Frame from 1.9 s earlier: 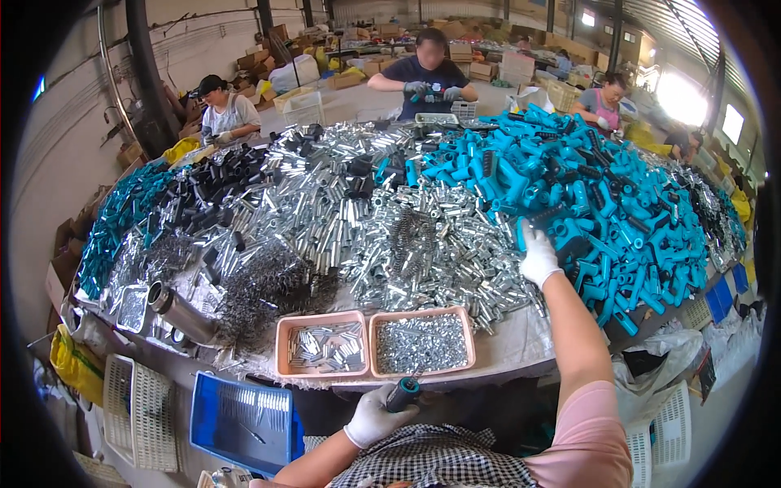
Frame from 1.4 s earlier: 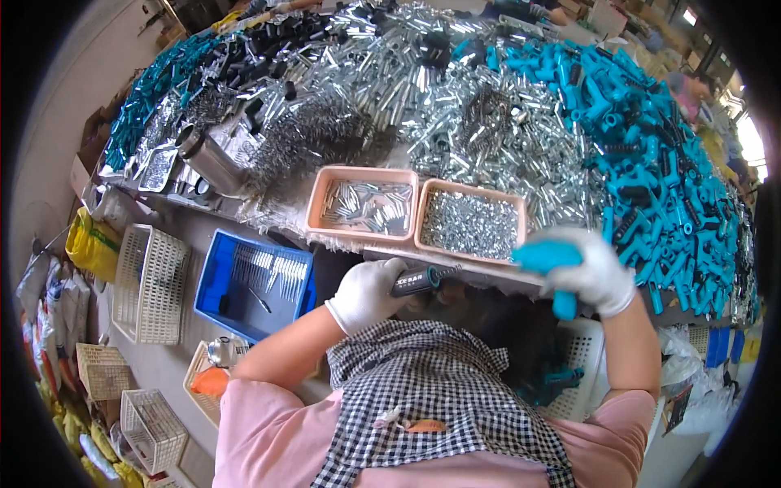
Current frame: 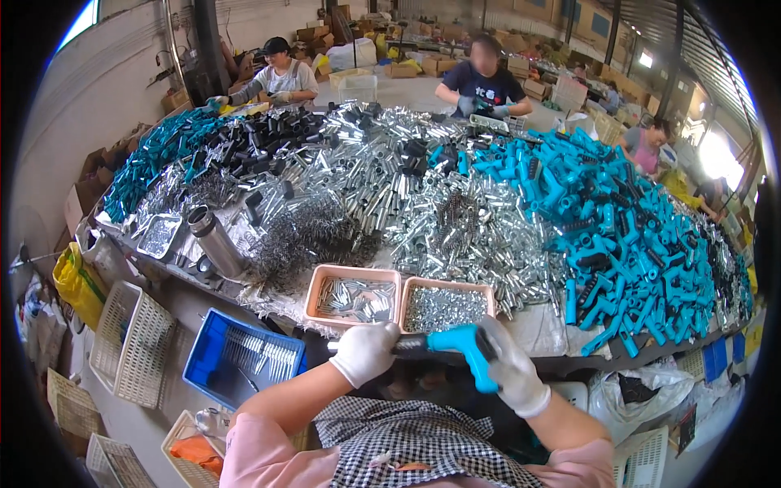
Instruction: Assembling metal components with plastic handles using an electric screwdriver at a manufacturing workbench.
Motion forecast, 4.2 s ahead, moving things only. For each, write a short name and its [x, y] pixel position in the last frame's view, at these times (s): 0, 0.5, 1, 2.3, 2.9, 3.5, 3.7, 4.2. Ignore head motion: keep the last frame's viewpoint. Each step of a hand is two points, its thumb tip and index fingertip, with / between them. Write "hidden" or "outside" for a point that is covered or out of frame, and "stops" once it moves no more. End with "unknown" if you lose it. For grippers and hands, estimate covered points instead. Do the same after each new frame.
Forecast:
teal barrel with black grip and metal tube: [400, 344] [420, 392] [425, 405] [379, 324] [388, 383] [437, 384] [422, 394] [427, 403]
teal pistol-grip handle: [470, 346] [484, 384] [488, 396] [412, 385] [358, 407] hidden hidden hidden
short metal nozzle: hidden hidden hidden hidden [498, 310] [470, 365] [451, 385] [457, 394]
left hand: [396, 355]/[395, 342] [411, 399]/[411, 387] [416, 406]/[419, 393] [355, 293]/[365, 287] [408, 383]/[412, 386] [442, 389]/[447, 378] [445, 403]/[448, 388] [446, 410]/[448, 393]
right hand: [481, 367]/[472, 333] [502, 355]/[487, 328] [502, 353]/[489, 333] [412, 402]/[411, 357] [496, 317]/[491, 301] [485, 362]/[484, 356] [463, 391]/[459, 383] [445, 404]/[468, 391]

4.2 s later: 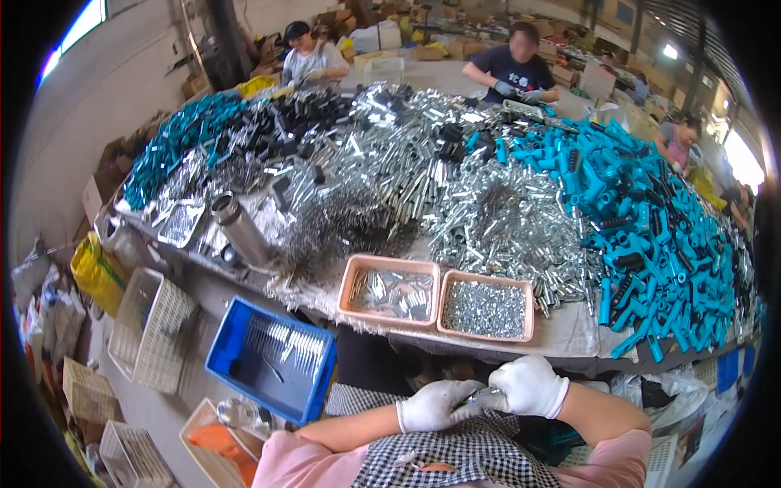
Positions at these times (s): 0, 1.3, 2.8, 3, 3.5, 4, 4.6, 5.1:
short metal nozzle: [491, 395] [485, 402] [477, 410] [477, 406] [476, 407] [483, 408] [497, 410] [484, 411]
left hand: [478, 411]/[481, 393] [472, 417]/[473, 402] [473, 423]/[475, 412] [472, 419]/[472, 406] [470, 422]/[473, 407] [478, 423]/[479, 410] [485, 426]/[488, 411] [475, 425]/[482, 409]
right hand: [478, 406]/[501, 392] [479, 411]/[498, 399] [479, 421]/[500, 407] [480, 422]/[490, 400] [486, 413]/[492, 402] [494, 423]/[502, 405] [500, 421]/[514, 405] [492, 422]/[505, 407]

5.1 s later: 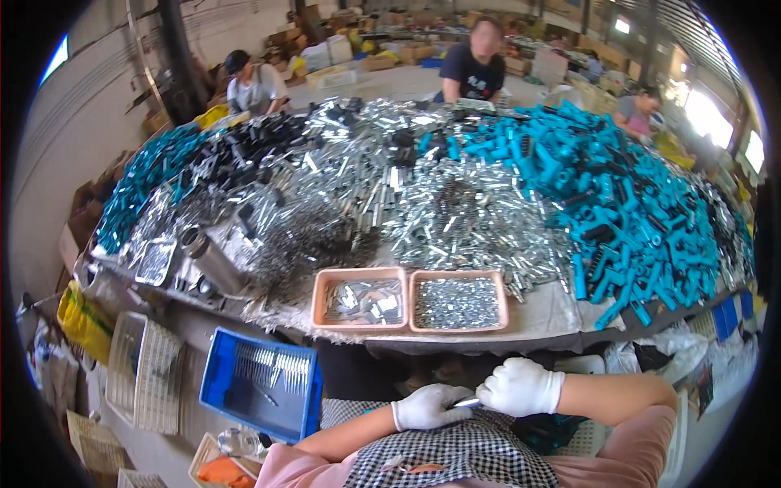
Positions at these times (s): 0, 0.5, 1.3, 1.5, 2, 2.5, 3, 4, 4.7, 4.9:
teal barrel with black grip and metal tube: [453, 405] [450, 405] [388, 362] [421, 373] [456, 379] hidden hidden hidden [442, 378] [471, 401]
teal pistol-grip handle: hidden hidden [452, 389] [475, 379] [478, 392] [463, 399] [467, 392] hidden [472, 394] [501, 422]
short metal nozzle: [473, 401] [470, 399] [309, 328] [360, 360] hidden hidden hidden hidden hidden hidden
left hand: [468, 416]/[472, 401] [467, 413]/[470, 399] [338, 332]/[354, 342] [391, 354]/[404, 352] [467, 377]/[476, 383] [458, 373]/[473, 379] [461, 373]/[474, 378] [440, 392]/[437, 392] [426, 349]/[445, 356] [447, 364]/[455, 365]
right hand: [484, 411]/[494, 394] [474, 405]/[494, 401] [455, 408]/[432, 362] [472, 399]/[453, 367] [471, 386]/[469, 390] [458, 385]/[458, 389] [462, 385]/[460, 388] [400, 381]/[398, 381] [480, 403]/[457, 389] [497, 430]/[489, 393]

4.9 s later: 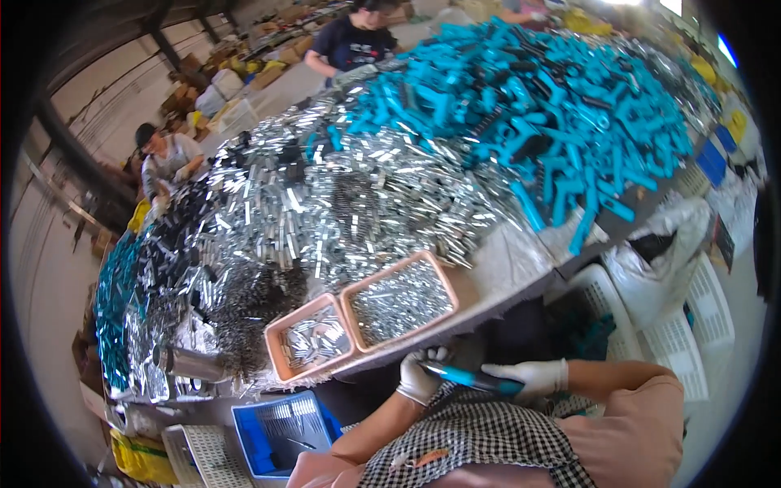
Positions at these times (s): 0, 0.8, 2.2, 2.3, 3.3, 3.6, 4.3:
slotted steel tube: hidden hidden hidden hidden [281, 230] [296, 252] [357, 344]
left hand: [432, 349]/[441, 347] [430, 297]/[424, 279] [368, 299]/[361, 289] [362, 294]/[353, 286] [288, 230]/[282, 233] [307, 243]/[310, 241] [338, 319]/[356, 311]
right hand: [507, 400]/[481, 368] [546, 379]/[547, 374] [536, 373]/[535, 363] [536, 373]/[535, 363] [458, 360]/[454, 349] [378, 322]/[374, 280] [430, 329]/[414, 310]

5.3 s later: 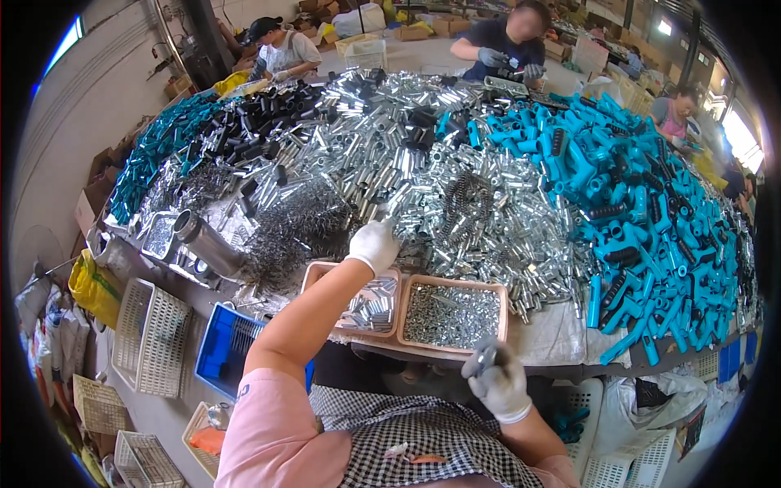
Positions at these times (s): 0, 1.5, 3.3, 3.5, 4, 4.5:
slotted steel tube: [487, 359] [422, 404] [403, 390] [419, 396] [454, 407] [454, 402]
coil spring: [366, 221] [410, 406] [385, 383] [404, 390] [439, 399] [439, 395]
thin steel plunger rod: hidden hidden [261, 340] [303, 354] [387, 371] [409, 383]
left hand: [394, 241]/[389, 233] [415, 414]/[413, 396] [268, 355]/[269, 356] [293, 349]/[295, 348] [378, 365]/[377, 354] [384, 368]/[398, 368]
right hand: [493, 369]/[478, 348] [422, 409]/[410, 373] [401, 403]/[406, 386] [422, 409]/[428, 391] [452, 417]/[462, 400] [455, 414]/[466, 397]

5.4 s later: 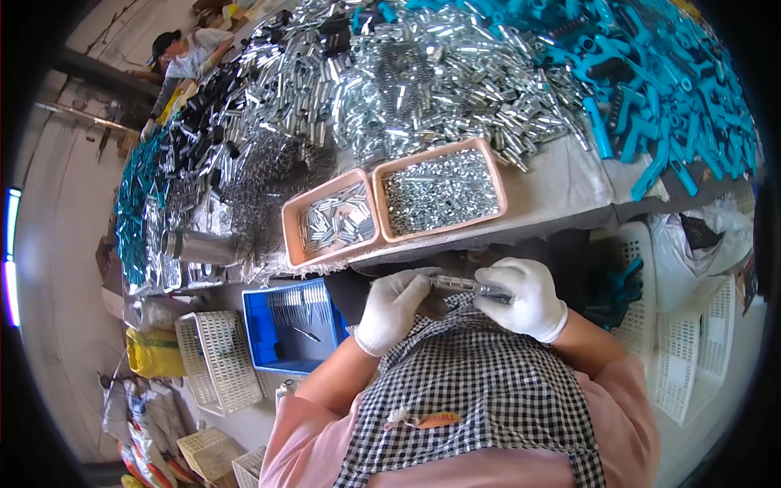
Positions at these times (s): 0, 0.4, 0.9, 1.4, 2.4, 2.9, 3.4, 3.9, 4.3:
slotted steel tube: [473, 288] [517, 267] [580, 250] [562, 242] [464, 287] [443, 273] [437, 253] [423, 265] hidden
coil spring: [455, 284] [499, 260] [568, 236] [549, 231] hidden hidden hidden hidden hidden
thin steel plunger rod: [436, 282] [483, 254] [558, 227] [539, 221] hidden hidden hidden hidden hidden
teal plastic sleeve: [598, 128] [598, 128] [590, 140] [508, 146] [421, 293] [404, 279] [411, 250] [424, 263] [444, 276]
left hand: [415, 269]/[432, 266] [457, 241]/[477, 233] [579, 129]/[591, 116] [502, 174]/[493, 124] [406, 316]/[407, 283] [387, 295]/[391, 265] [363, 239]/[359, 213] [371, 244]/[369, 233] [424, 280]/[416, 273]
right hand: [481, 299]/[486, 274] [515, 284]/[524, 259] [575, 266]/[584, 245] [558, 263]/[571, 239] [448, 321]/[445, 274] [427, 304]/[420, 266] [422, 276]/[429, 254] [434, 286]/[444, 259] [439, 295]/[452, 273]

